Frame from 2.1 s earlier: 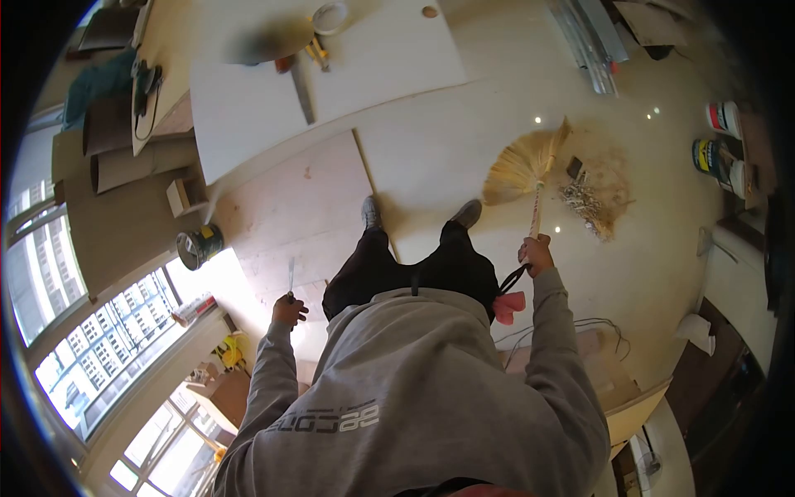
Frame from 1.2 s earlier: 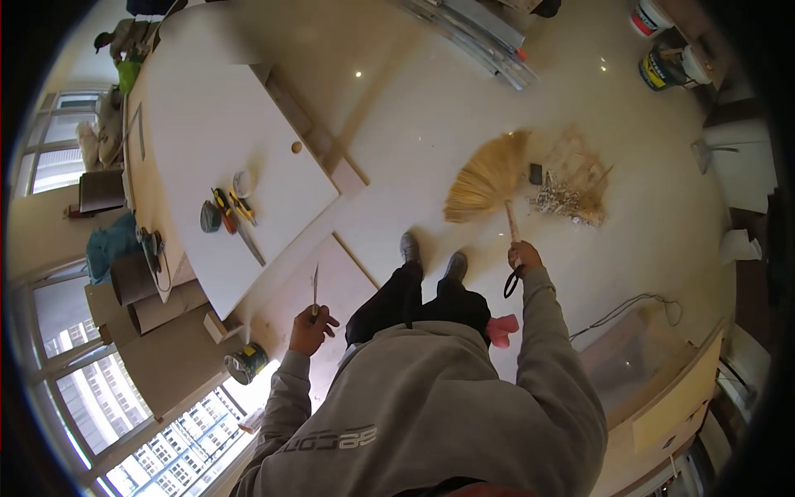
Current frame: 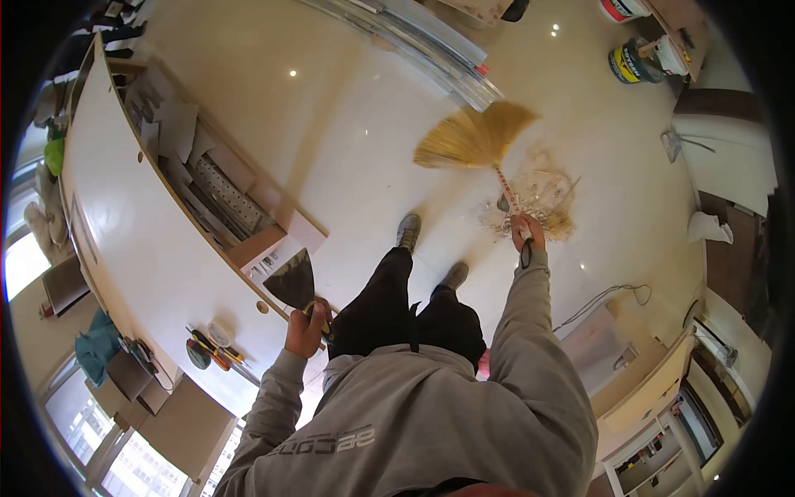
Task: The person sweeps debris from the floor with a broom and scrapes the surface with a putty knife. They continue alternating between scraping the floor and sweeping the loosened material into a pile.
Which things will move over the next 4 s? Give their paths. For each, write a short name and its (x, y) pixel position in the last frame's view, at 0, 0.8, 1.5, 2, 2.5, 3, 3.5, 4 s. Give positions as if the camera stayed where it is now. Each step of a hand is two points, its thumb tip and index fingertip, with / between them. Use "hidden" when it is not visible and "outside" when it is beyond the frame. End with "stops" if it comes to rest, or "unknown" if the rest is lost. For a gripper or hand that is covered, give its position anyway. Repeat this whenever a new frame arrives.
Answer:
straw broom with wooden handle: (497, 170) (495, 237) (487, 291) (554, 349) (608, 373) (637, 350) (674, 298) (665, 290)
putty knife with black and yellow handle: (298, 290) (383, 369) (370, 373) (390, 354) (461, 334) (616, 351) (656, 311) (654, 316)
left hand: (320, 303)/(326, 316) (403, 379)/(400, 383) (384, 383)/(383, 388) (400, 362)/(392, 368) (465, 341)/(452, 350) (613, 359)/(602, 370) (657, 321)/(648, 327) (653, 318)/(646, 310)
right hand: (521, 213)/(521, 213) (502, 272)/(503, 273) (492, 342)/(492, 327) (547, 402)/(549, 387) (584, 386)/(585, 382) (614, 384)/(615, 373) (635, 369)/(638, 359) (644, 331)/(651, 322)

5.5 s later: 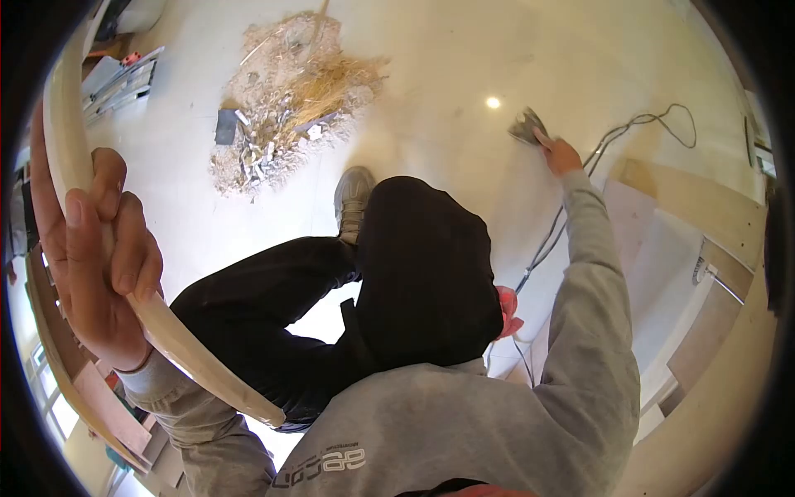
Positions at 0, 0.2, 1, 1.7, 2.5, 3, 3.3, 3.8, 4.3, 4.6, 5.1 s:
straw broom with wooden handle: (65, 99) (62, 126) (57, 234) (51, 299) (41, 330) (43, 351) (51, 343) (65, 350) (67, 337) (65, 309) (72, 303)
putty knife with black and yellow handle: (534, 132) (459, 105) (467, 136) (460, 139) (458, 134) (453, 123) (451, 128) (438, 115) (451, 120) (489, 142) (532, 164)
left hand: (80, 197)/(78, 112) (69, 202)/(78, 126) (70, 299)/(82, 209) (72, 348)/(41, 232) (58, 371)/(38, 271) (64, 389)/(48, 305) (83, 385)/(79, 340) (118, 423)/(120, 389) (103, 386)/(97, 321) (98, 364)/(96, 319) (95, 340)/(102, 334)
right hand: (544, 148)/(535, 133) (479, 110)/(464, 100) (470, 140)/(472, 133) (461, 140)/(462, 127) (457, 143)/(464, 135) (456, 141)/(459, 124) (455, 136)/(456, 126) (441, 126)/(441, 111) (452, 132)/(456, 120) (498, 157)/(497, 137) (534, 172)/(534, 159)

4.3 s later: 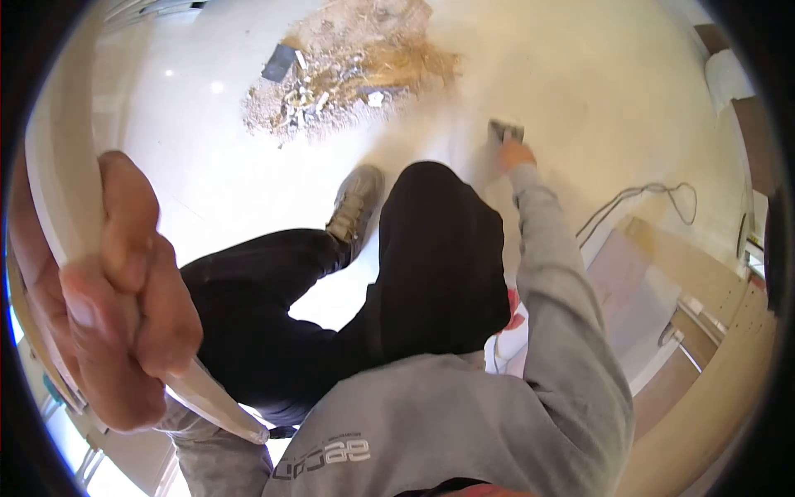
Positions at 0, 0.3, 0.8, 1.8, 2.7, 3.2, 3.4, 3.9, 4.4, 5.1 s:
straw broom with wooden handle: (62, 137) (73, 116) (90, 114) (103, 128) (82, 160) (84, 169) (93, 195) (97, 173) (94, 185) (165, 85)
putty knife with black and yellow handle: (507, 134) (536, 164) (564, 196) (569, 154) (523, 111) (546, 130) (567, 149) (554, 140) (522, 146) (599, 133)
left hand: (97, 277)/(131, 149) (87, 240)/(111, 167) (99, 193)/(110, 195) (114, 249)/(123, 231) (110, 258)/(126, 228) (111, 292)/(133, 255) (105, 217)/(134, 229) (120, 256)/(136, 223) (127, 267)/(137, 234) (174, 182)/(156, 122)
right hand: (505, 145)/(509, 135) (541, 180)/(544, 163) (564, 203)/(565, 192) (570, 159)/(576, 142) (531, 119)/(532, 99) (551, 137)/(559, 120) (570, 159)/(577, 144) (555, 150)/(565, 137) (523, 151)/(534, 135) (600, 132)/(611, 132)

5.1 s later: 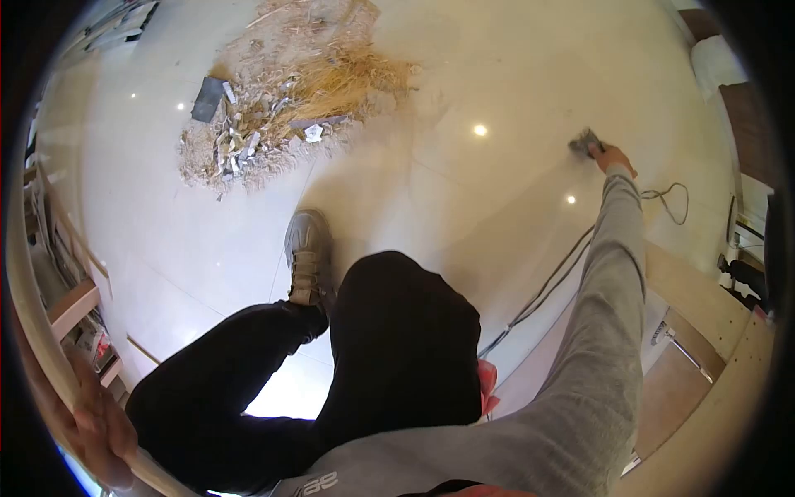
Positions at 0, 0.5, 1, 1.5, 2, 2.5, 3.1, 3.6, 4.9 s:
straw broom with wooden handle: (25, 292) (41, 236) (47, 192) (27, 234) hidden (58, 91) hidden (75, 80) hidden
putty knife with black and yellow handle: (589, 145) (584, 125) (584, 126) (562, 113) (586, 142) (548, 151) (556, 137) (558, 118) (559, 111)
left hand: (80, 420)/(40, 325) (74, 337)/(49, 286) (83, 360)/(61, 290) (80, 381)/(57, 310) (93, 391)/(51, 297) (100, 414)/(53, 312) (94, 421)/(30, 320) (91, 389)/(50, 294) (69, 368)/(28, 286)
right hand: (590, 146)/(602, 143) (588, 129)/(601, 124) (586, 128)/(600, 129) (564, 114)/(580, 116) (587, 138)/(603, 139) (556, 151)/(563, 143) (545, 144)/(553, 133) (554, 123)/(563, 123) (555, 105)/(563, 110)

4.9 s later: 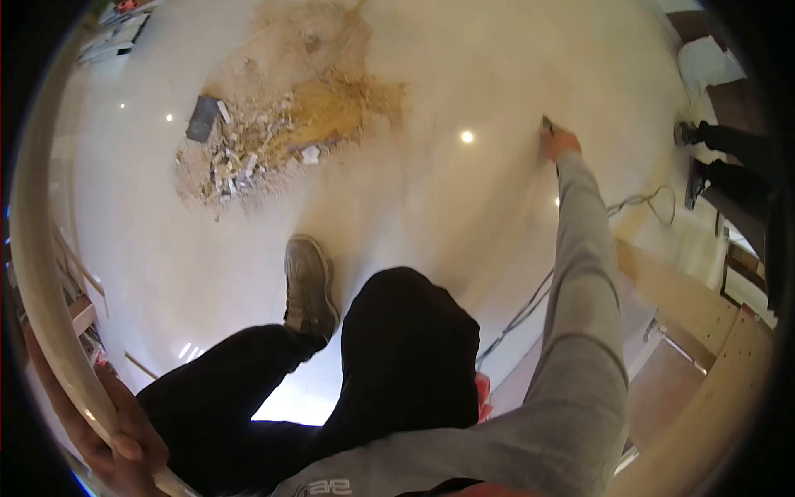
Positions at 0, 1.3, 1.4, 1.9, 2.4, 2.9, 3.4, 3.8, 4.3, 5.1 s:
straw broom with wooden handle: (32, 186) hidden hidden hidden outside hidden hidden hidden hidden hidden
putty knife with black and yellow handle: (548, 127) (494, 176) (513, 171) (547, 164) (537, 128) (536, 126) (545, 123) (579, 117) (555, 82) (463, 86)
right hand: (543, 121)/(551, 126) (505, 190)/(503, 183) (518, 194)/(515, 181) (546, 181)/(545, 157) (540, 139)/(540, 130) (543, 133)/(542, 122) (555, 137)/(551, 119) (581, 119)/(582, 119) (539, 88)/(539, 93) (464, 94)/(467, 91)

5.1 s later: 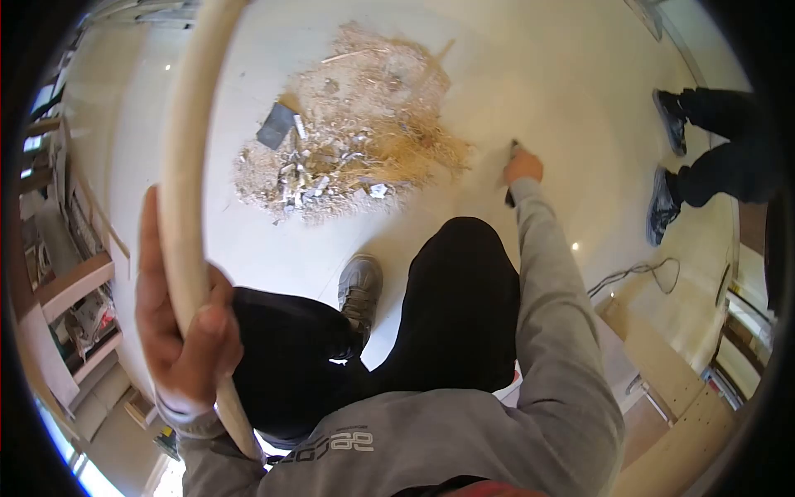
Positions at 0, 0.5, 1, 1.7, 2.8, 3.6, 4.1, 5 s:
straw broom with wooden handle: (196, 87) outside hidden hidden hidden hidden hidden hidden
putty knife with black and yellow handle: (514, 154) (579, 201) (609, 368) (684, 477) hidden hidden hidden hidden
left hand: (216, 304)/(162, 201) (212, 166)/(208, 84) unknown
right hand: (514, 162)/(517, 158) (576, 210)/(574, 184) (609, 384)/(607, 356) outside/(688, 461) unknown

